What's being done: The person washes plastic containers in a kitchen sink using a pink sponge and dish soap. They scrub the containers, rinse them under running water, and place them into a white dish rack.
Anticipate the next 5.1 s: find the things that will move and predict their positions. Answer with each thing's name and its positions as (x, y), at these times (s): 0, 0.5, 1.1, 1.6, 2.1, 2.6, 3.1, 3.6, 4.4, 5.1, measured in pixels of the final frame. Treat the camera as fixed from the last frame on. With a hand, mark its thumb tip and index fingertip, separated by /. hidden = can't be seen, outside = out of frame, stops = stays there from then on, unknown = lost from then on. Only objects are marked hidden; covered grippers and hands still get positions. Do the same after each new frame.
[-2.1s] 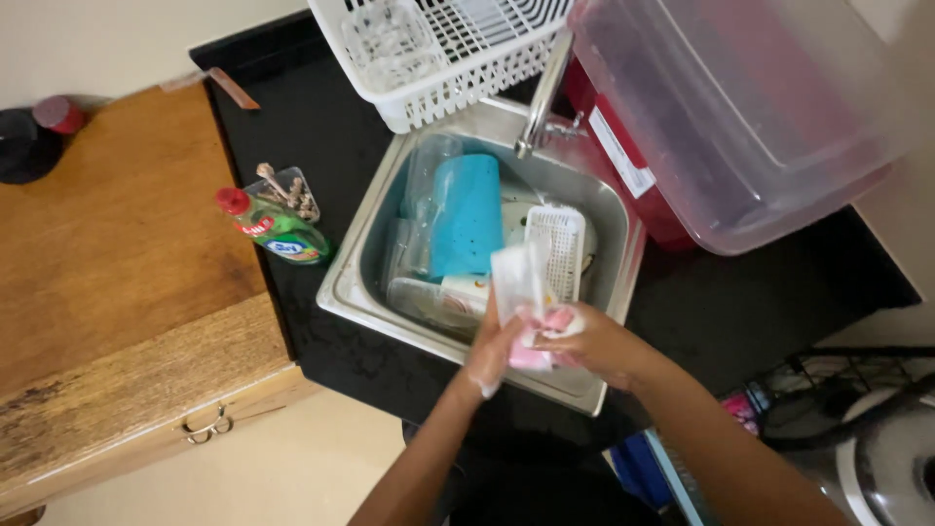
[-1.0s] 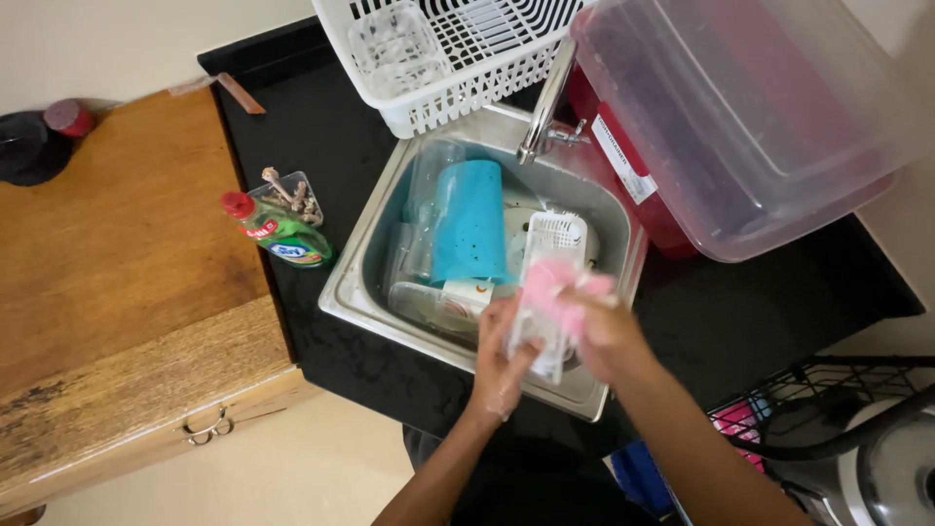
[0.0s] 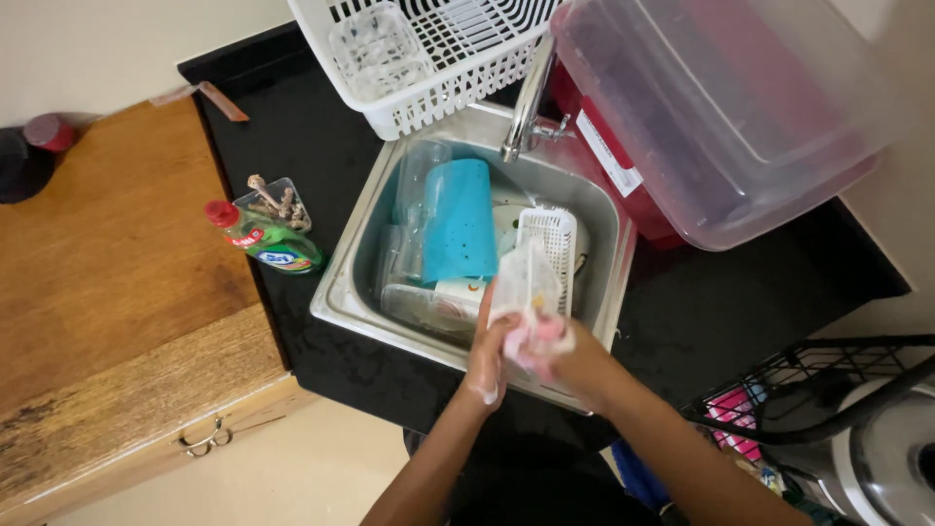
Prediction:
pink sponge: (536, 338) (544, 329) (532, 368) (521, 371) (537, 373) (574, 314) (523, 314) (518, 281) (570, 320) (536, 321)
small clear plastic container: (526, 294) (529, 300) (530, 311) (497, 308) (523, 326) (540, 334) (534, 350) (528, 329) (546, 356) (524, 324)
left hand: (508, 316)/(505, 279) (537, 342)/(506, 284) (474, 294)/(530, 299) (480, 307)/(507, 298) (528, 357)/(491, 291) (562, 372)/(516, 302) (494, 321)/(533, 317) (483, 308)/(528, 298) (468, 307)/(500, 285) (497, 290)/(536, 295)
right hand: (522, 367)/(517, 331) (544, 318)/(536, 300) (529, 381)/(513, 347) (515, 382)/(508, 360) (537, 341)/(525, 337) (552, 308)/(545, 299) (535, 327)/(519, 328) (527, 337)/(509, 303) (568, 303)/(555, 295) (524, 360)/(519, 339)

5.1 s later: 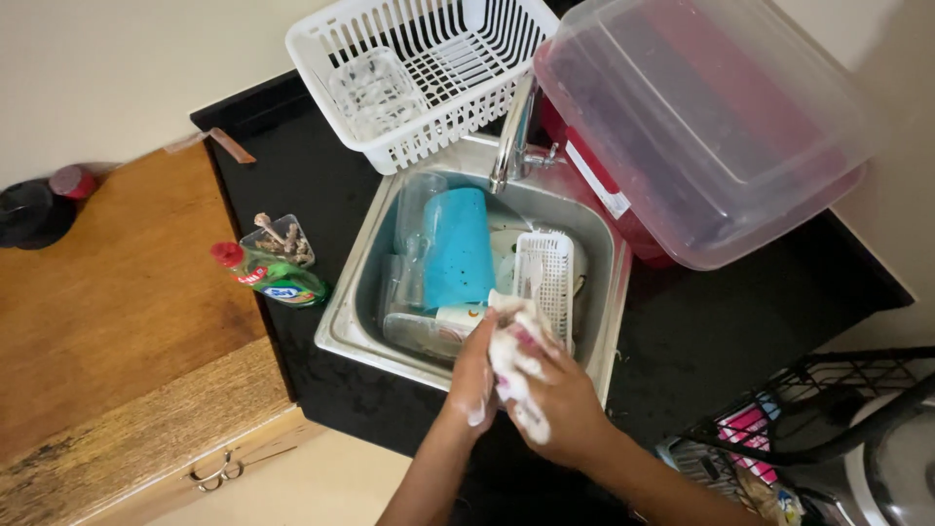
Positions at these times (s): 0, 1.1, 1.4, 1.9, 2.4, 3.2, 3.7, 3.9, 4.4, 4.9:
pink sponge: (522, 345) (517, 296) (503, 327) (497, 352) (502, 363) (510, 315) (516, 274) (482, 293) (483, 335) (517, 287)
small clear plastic container: (514, 348) (507, 331) (473, 288) (475, 333) (490, 312) (507, 347) (490, 341) (481, 351) (495, 315) (473, 297)
left hand: (486, 315)/(525, 318) (500, 331)/(508, 339) (506, 357)/(513, 331) (472, 336)/(494, 303) (453, 309)/(481, 313) (456, 295)/(461, 340) (425, 326)/(442, 322) (478, 334)/(487, 337) (443, 309)/(469, 290) (413, 318)/(430, 306)
right hand: (513, 384)/(505, 364) (523, 307)/(531, 258) (496, 352)/(494, 308) (498, 378)/(492, 342) (501, 401)/(490, 384) (504, 322)/(498, 298) (505, 273)/(490, 259) (462, 310)/(466, 292) (470, 370)/(457, 327) (510, 315)/(495, 292)

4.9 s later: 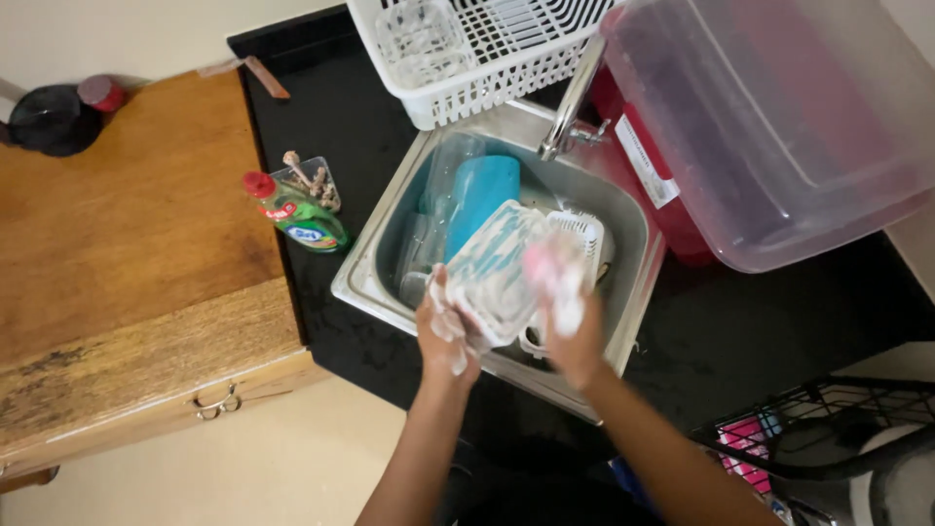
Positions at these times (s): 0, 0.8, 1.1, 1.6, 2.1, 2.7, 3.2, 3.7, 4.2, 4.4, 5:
pink sponge: (551, 269) (579, 244) (563, 247) (571, 238) (542, 266) (575, 293) (545, 252) (520, 300) (523, 315) (523, 306) (579, 359)
small clear plastic container: (500, 273) (516, 277) (513, 285) (528, 293) (514, 331) (539, 342) (465, 243) outside (410, 36) stops
left hand: (437, 286)/(455, 276) (459, 291)/(467, 281) (460, 290)/(478, 289) (480, 312)/(497, 332) (497, 300)/(497, 305) (542, 366)/(532, 341) (483, 320)/(486, 319) (453, 55)/(457, 52) (435, 62)/(435, 59) (447, 54)/(426, 19) (451, 250)/(412, 223)
right hand: (539, 297)/(527, 271) (556, 252)/(571, 225) (536, 286)/(529, 262) (576, 224)/(553, 211) (512, 291)/(506, 264) (547, 302)/(552, 282) (541, 269)/(544, 245) (518, 313)/(535, 283) (518, 331)/(538, 306) (512, 324)/(528, 296) (568, 373)/(577, 331)

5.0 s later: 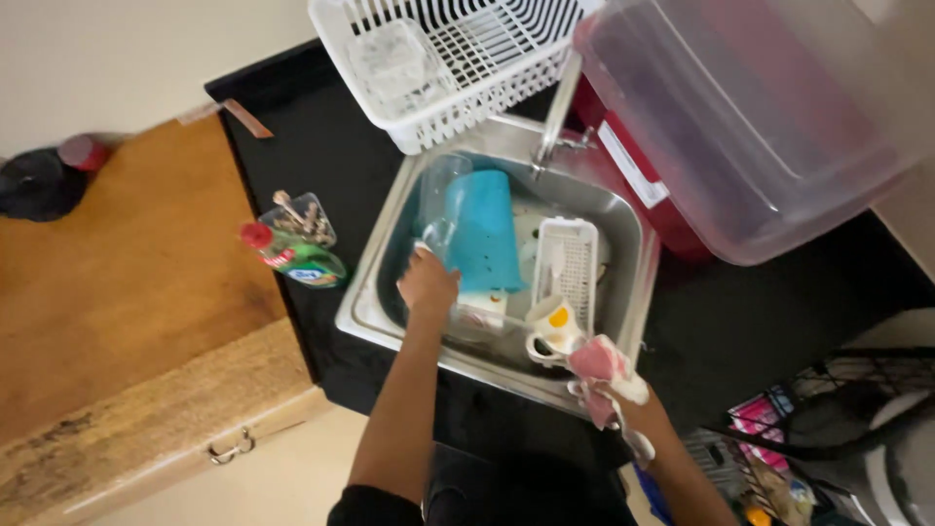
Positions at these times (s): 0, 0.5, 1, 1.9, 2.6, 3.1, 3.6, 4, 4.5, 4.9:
pink sponge: (602, 373) (616, 369) (625, 363) (669, 323) (679, 313) stops
wide shallow clear plastic container: (482, 324) (465, 330) (489, 317) (482, 278) (492, 266) (504, 242) (500, 241) (565, 256) (554, 238) (514, 244)
left hand: (459, 274)/(417, 252) (553, 325)/(542, 318) (500, 306)/(493, 292) (424, 274)/(435, 255) (441, 248)/(468, 239) (460, 221)/(479, 217) (477, 216)/(466, 210) (548, 233)/(540, 201) (491, 237)/(491, 217) (454, 257)/(451, 220)
right hand: (591, 386)/(594, 341) (608, 381)/(608, 347) (615, 372)/(620, 341) (640, 333)/(669, 300) (557, 157)/(576, 140) (573, 156)/(588, 146) (538, 206)/(529, 206) (571, 232)/(567, 231) (517, 207)/(536, 192) (513, 223)/(525, 199)

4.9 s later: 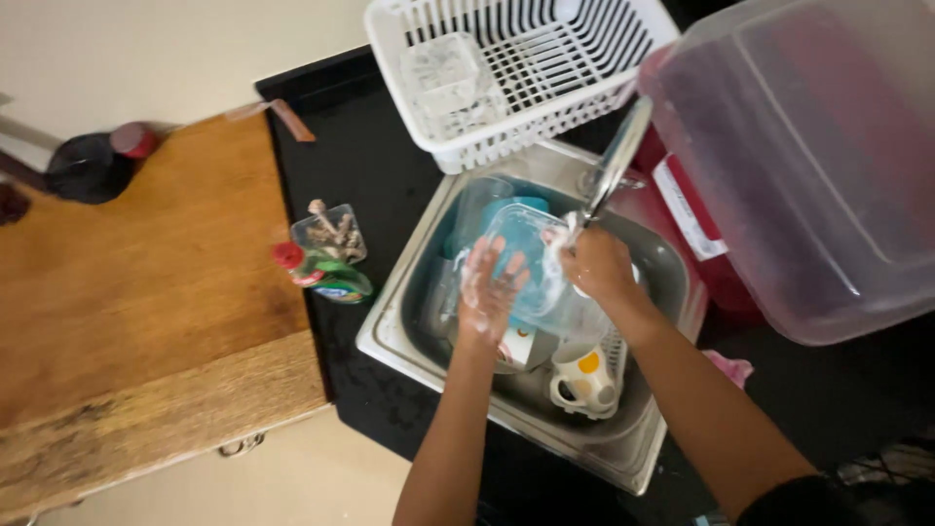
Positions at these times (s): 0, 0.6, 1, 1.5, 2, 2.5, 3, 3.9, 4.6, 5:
wide shallow clear plastic container: (548, 273) (569, 278) (530, 260) (540, 256) (558, 255) (559, 271) (587, 270) (573, 248) (560, 262) (545, 257)
left hand: (482, 277)/(484, 236) (564, 259)/(536, 222) (504, 262)/(512, 255) (489, 278)/(497, 257) (502, 270)/(509, 248) (509, 273)/(508, 262) (530, 234)/(533, 228) (540, 245)/(553, 248) (519, 253)/(528, 267) (521, 250)/(509, 243)
right hand: (549, 247)/(565, 221) (567, 237)/(589, 240) (533, 248)/(546, 221) (528, 283)/(530, 263) (535, 208)/(540, 224) (559, 198)/(567, 208) (602, 236)/(602, 227) (577, 230)/(599, 206) (589, 219)/(601, 224) (547, 213)/(532, 220)

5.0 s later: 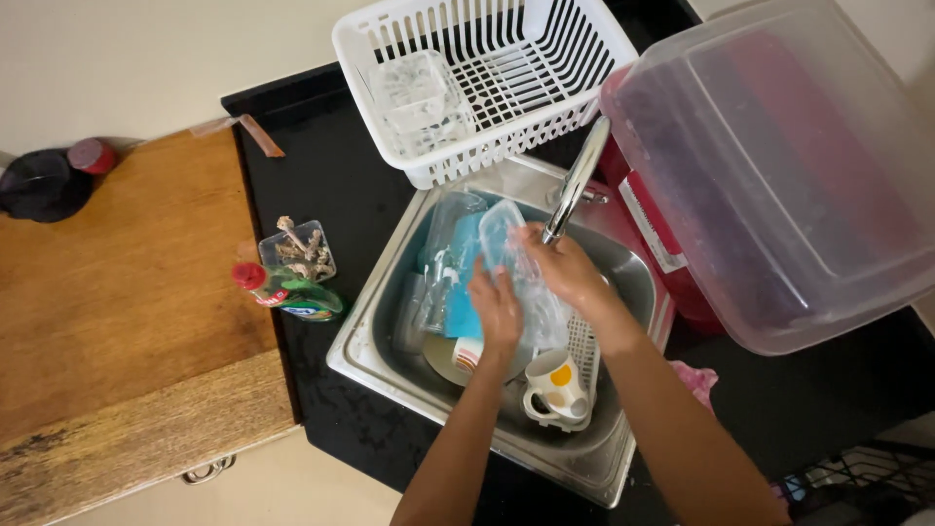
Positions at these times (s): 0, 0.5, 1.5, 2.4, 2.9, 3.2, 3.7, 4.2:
pink sponge: (695, 383) (695, 383) (695, 383) (626, 437) (423, 402) (460, 342) (435, 392) (567, 391)
wide shallow clear plastic container: (524, 278) (545, 287) (529, 307) (504, 372) (489, 369) (508, 383) (505, 324) (512, 308)
left hand: (500, 271)/(489, 264) (495, 275)/(524, 253) (504, 299)/(502, 278) (462, 364)/(478, 337) (440, 358)/(460, 326) (452, 349)/(489, 336) (456, 325)/(481, 302) (454, 315)/(473, 277)
right hand: (525, 235)/(511, 242) (567, 247)/(579, 235) (602, 223)/(610, 207) (631, 381)/(605, 358) (480, 359)/(486, 329) (489, 323)/(503, 319) (482, 355)/(482, 331) (544, 350)/(562, 335)

